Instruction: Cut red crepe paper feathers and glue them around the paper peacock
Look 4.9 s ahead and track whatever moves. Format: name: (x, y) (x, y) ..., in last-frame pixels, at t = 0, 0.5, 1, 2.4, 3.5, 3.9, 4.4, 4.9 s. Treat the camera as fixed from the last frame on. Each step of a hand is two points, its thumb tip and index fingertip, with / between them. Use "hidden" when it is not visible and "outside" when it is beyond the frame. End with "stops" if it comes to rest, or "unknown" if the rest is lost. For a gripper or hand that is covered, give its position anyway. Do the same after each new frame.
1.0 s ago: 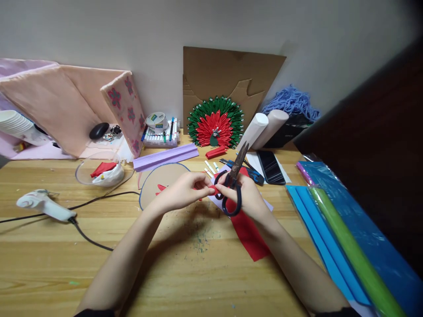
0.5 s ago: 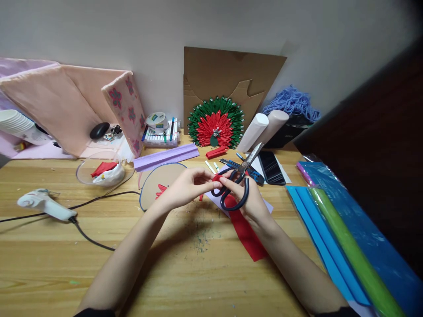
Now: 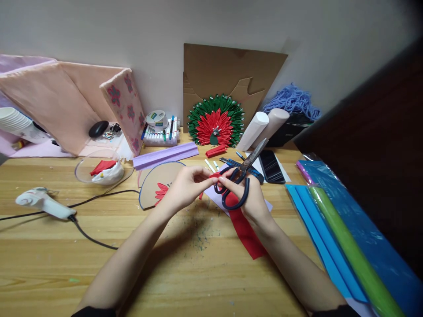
black-handled scissors: (240, 175) (234, 175) (236, 197) stops
small red crepe paper feather pieces: (215, 176) (213, 174) (170, 214) (179, 218) (184, 217) (184, 215) (185, 214) (180, 213)
left hand: (220, 179)/(217, 184) (213, 171)/(209, 171) (174, 209)/(173, 211) (182, 215)/(179, 208) (184, 215)/(182, 216) (181, 214)/(181, 215) (184, 217)/(183, 220) (179, 213)/(181, 207)
right hand: (219, 177)/(222, 178) (219, 178)/(221, 180) (229, 186)/(233, 186) (181, 215)/(182, 215) (185, 210)/(187, 207) (188, 213)/(187, 212) (188, 214)/(189, 213) (181, 210)/(181, 210)

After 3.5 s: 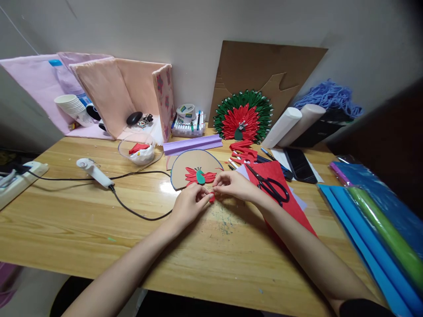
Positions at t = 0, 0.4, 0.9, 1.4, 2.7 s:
left hand: (212, 195)/(209, 197) (208, 194)/(207, 196) (211, 198)/(210, 201) (209, 190)/(210, 187) (206, 187)/(207, 185)
right hand: (214, 191)/(214, 188) (214, 196)/(213, 195) (215, 197)/(216, 195) (211, 188)/(210, 188) (210, 183)/(206, 185)

